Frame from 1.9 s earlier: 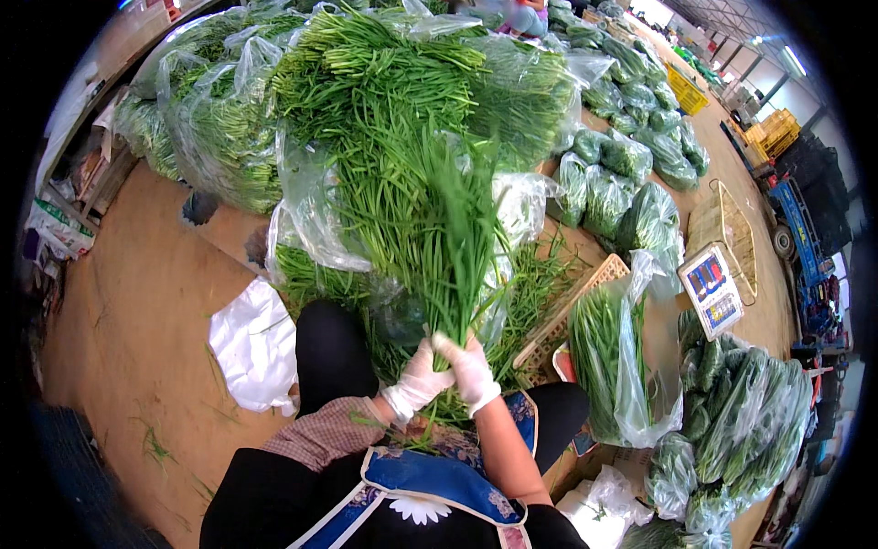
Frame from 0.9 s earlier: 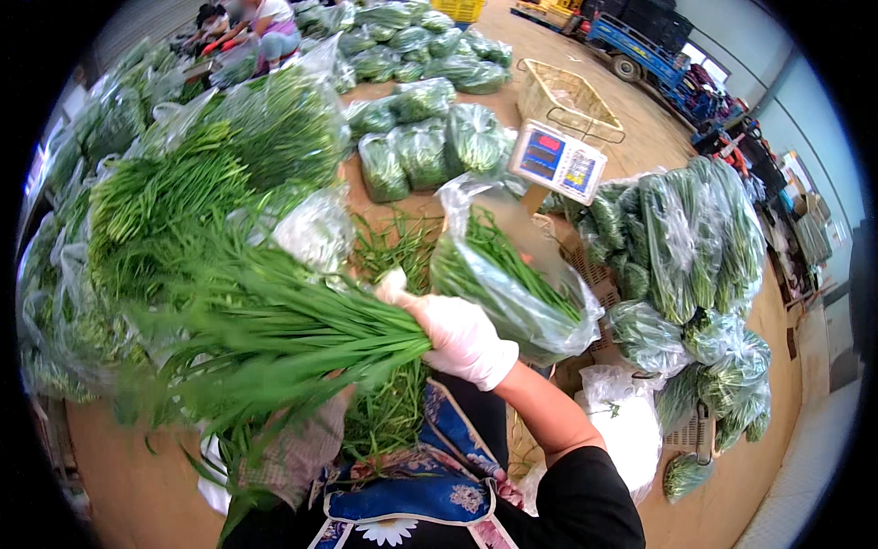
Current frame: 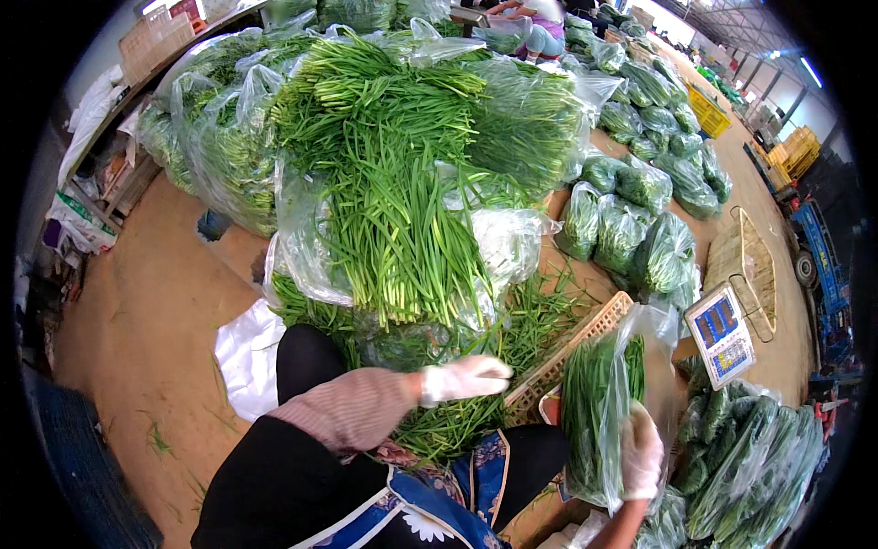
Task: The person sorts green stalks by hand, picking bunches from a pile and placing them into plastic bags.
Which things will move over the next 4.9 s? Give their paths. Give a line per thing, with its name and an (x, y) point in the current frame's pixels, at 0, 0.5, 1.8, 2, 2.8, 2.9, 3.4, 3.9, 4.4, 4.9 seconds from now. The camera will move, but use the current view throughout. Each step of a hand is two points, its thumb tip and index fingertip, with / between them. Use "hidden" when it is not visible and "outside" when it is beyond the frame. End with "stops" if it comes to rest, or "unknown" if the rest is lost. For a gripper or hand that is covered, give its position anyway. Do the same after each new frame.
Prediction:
bunch of green chives: hidden (412, 198) (437, 231) (438, 217) (378, 277) (381, 279) (384, 267) (377, 281) (376, 272) (370, 280)
left hand: (504, 387)/(507, 375) (394, 314)/(414, 322) (365, 318)/(388, 319) (368, 321)/(390, 321) (389, 348)/(395, 338) (391, 349)/(395, 340) (393, 342)/(381, 320) (371, 340)/(396, 331) (382, 347)/(395, 341) (371, 332)/(395, 338)
right hand: (621, 426)/(637, 407) (422, 217)/(432, 208) (455, 287)/(461, 288) (458, 268)/(460, 270) (379, 401)/(406, 368) (393, 407)/(407, 392) (395, 344)/(400, 351) (417, 390)/(438, 368) (372, 374)/(388, 346) (400, 312)/(416, 324)

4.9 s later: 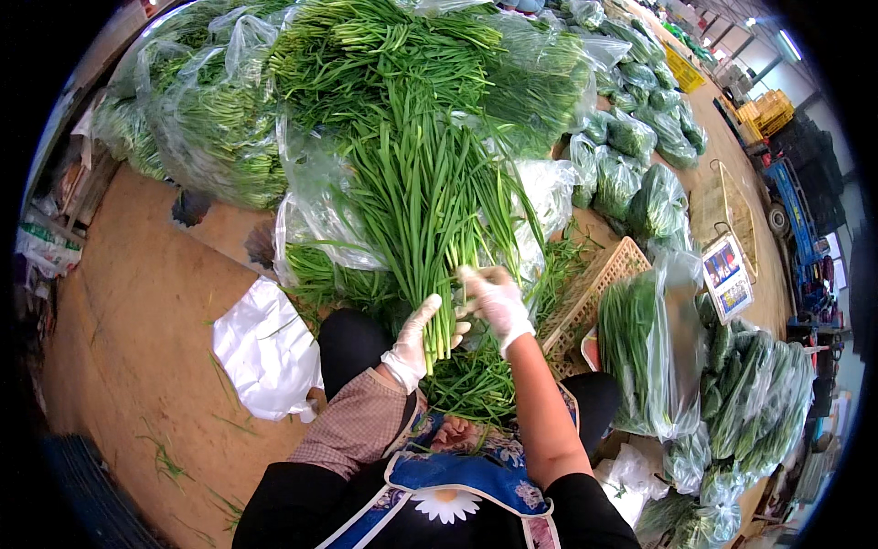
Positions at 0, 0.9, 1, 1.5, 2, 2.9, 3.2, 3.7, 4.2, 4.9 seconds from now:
bunch of green chives: (420, 240) (404, 248) (407, 250) (407, 253) (362, 253) (384, 255) (332, 234) (423, 235) (400, 241) (389, 241)
left hand: (431, 297)/(453, 300) (426, 302)/(441, 298) (433, 313)/(452, 306) (430, 299)/(454, 299) (419, 296)/(428, 279) (426, 308)/(435, 294) (381, 282)/(400, 249) (452, 299)/(453, 285) (449, 291)/(449, 278) (442, 291)/(448, 267)
right hand: (465, 271)/(474, 282) (496, 357)/(505, 354) (485, 360)/(499, 344) (459, 322)/(460, 309) (457, 268)/(468, 243) (440, 305)/(441, 300) (491, 304)/(515, 292) (459, 310)/(467, 316) (461, 311)/(469, 313) (533, 249)/(531, 246)

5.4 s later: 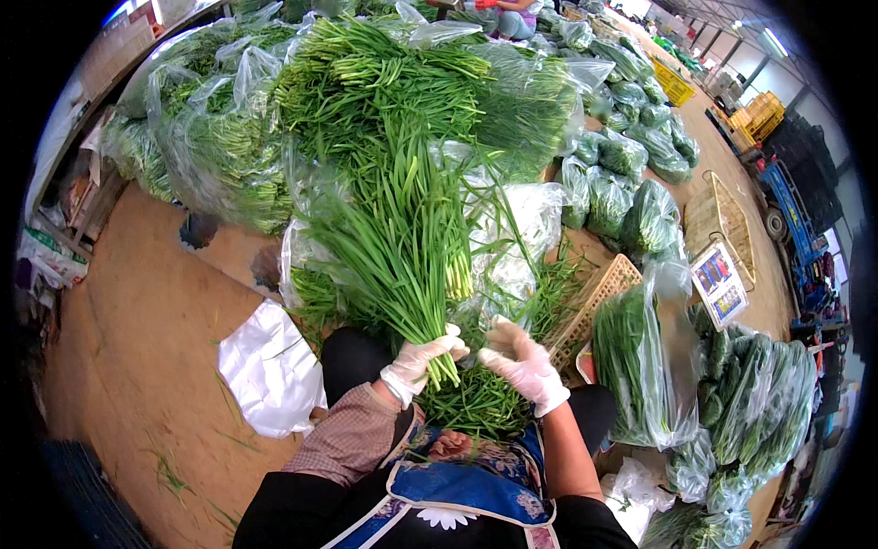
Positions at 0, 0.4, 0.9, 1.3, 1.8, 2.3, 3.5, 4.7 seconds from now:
bunch of green chives: (395, 274) (565, 292) (649, 229) (636, 346) (663, 358) hidden hidden hidden
bunch of green chives: hidden hidden hidden hidden hidden (441, 204) (521, 38) (452, 275)
left hand: (450, 340)/(454, 332) (518, 396)/(516, 364) (641, 347)/(661, 320) (650, 268)/(651, 248) (475, 307)/(478, 293) (451, 290)/(455, 267) (485, 275)/(488, 250) (470, 343)/(469, 321)
right hand: (483, 355)/(499, 323) (532, 335)/(519, 325) (636, 340)/(654, 304) (650, 395)/(652, 382) (614, 336)/(619, 314) (478, 264)/(483, 265) (589, 88)/(584, 95) (473, 326)/(478, 330)

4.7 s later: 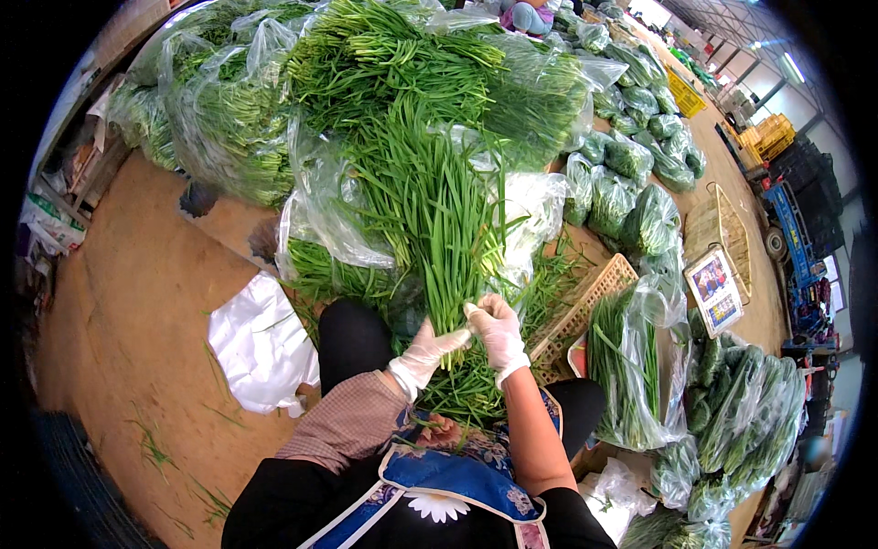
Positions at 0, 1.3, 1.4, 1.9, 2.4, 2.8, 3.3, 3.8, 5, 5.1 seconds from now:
bunch of green chives: (450, 254) (442, 255) (444, 255) (441, 250) (440, 251) (435, 255) (437, 251) (443, 249) (450, 235) (449, 242)
left hand: (463, 324)/(463, 303) (460, 326)/(468, 315) (463, 328)/(464, 310) (447, 313)/(464, 315) (444, 308)/(454, 309) (448, 311)/(455, 311) (455, 314)/(457, 311) (462, 320)/(452, 309) (464, 327)/(460, 311) (464, 330)/(466, 318)
right hand: (467, 306)/(472, 311) (485, 303)/(486, 307) (482, 304)/(484, 306) (461, 332)/(461, 325) (483, 434)/(479, 402) (457, 340)/(462, 335) (464, 377)/(465, 370) (465, 410)/(475, 403) (472, 310)/(491, 314) (449, 314)/(470, 315)

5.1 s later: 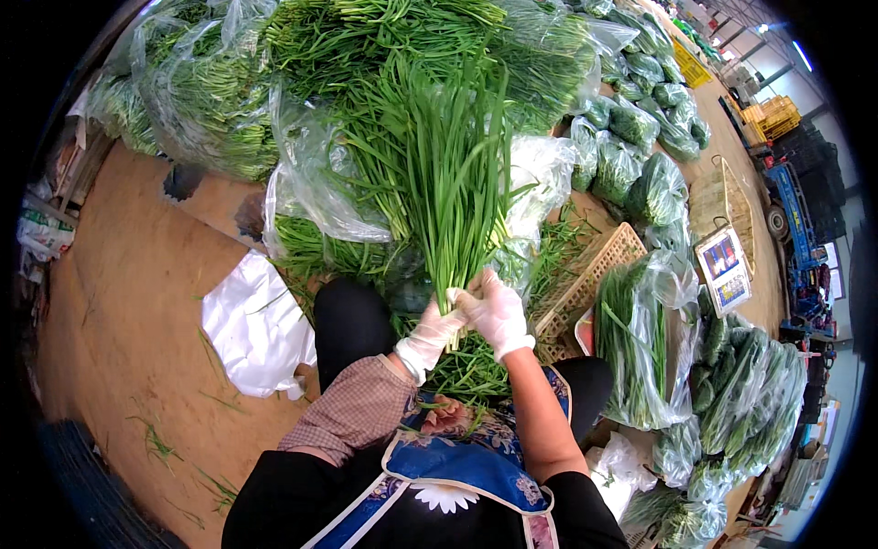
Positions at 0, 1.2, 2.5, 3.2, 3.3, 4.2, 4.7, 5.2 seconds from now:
bunch of green chives: (453, 213) (452, 226) (453, 232) (452, 228) (450, 227) (454, 221) (423, 219) (423, 205)
left hand: (470, 309)/(471, 294) (431, 287)/(467, 290) (447, 287)/(466, 288) (437, 290)/(460, 288) (432, 285)/(457, 280) (457, 290)/(478, 292) (437, 285)/(447, 285) (408, 277)/(450, 271)
right hand: (453, 292)/(476, 293) (460, 272)/(466, 282) (474, 275)/(496, 257) (463, 259)/(471, 259) (459, 259)/(465, 254) (468, 295)/(480, 294) (563, 252)/(570, 236) (459, 299)/(477, 256)

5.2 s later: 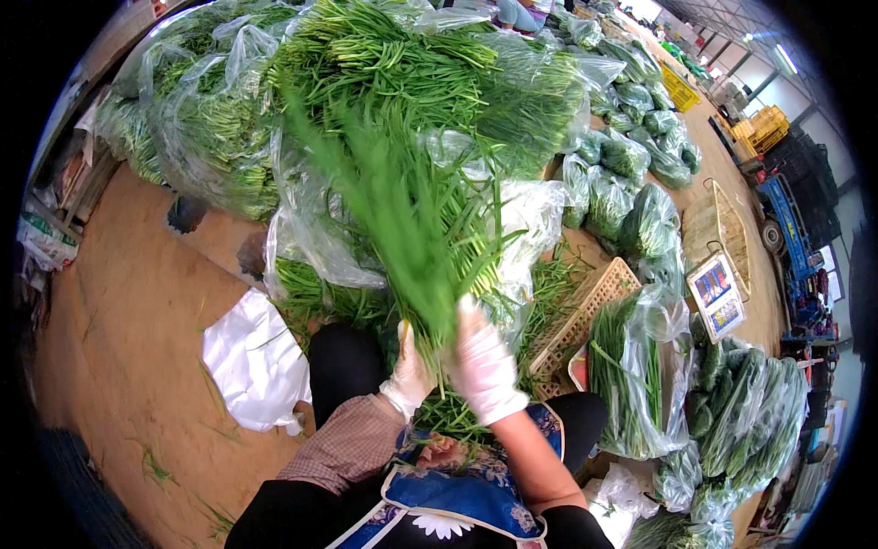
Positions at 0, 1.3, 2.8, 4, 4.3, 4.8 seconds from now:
bunch of green chives: (414, 254) (425, 233) (441, 266) (423, 264) (436, 262) (432, 270)
left hand: (401, 323)/(442, 316) (462, 343)/(452, 315) (445, 332)/(454, 331) (439, 337)/(440, 328) (440, 333)/(456, 319) (456, 342)/(455, 328)
right hand: (449, 344)/(464, 303) (407, 300)/(395, 276) (481, 376)/(498, 338) (476, 324)/(482, 312) (450, 359)/(471, 318) (466, 335)/(471, 310)

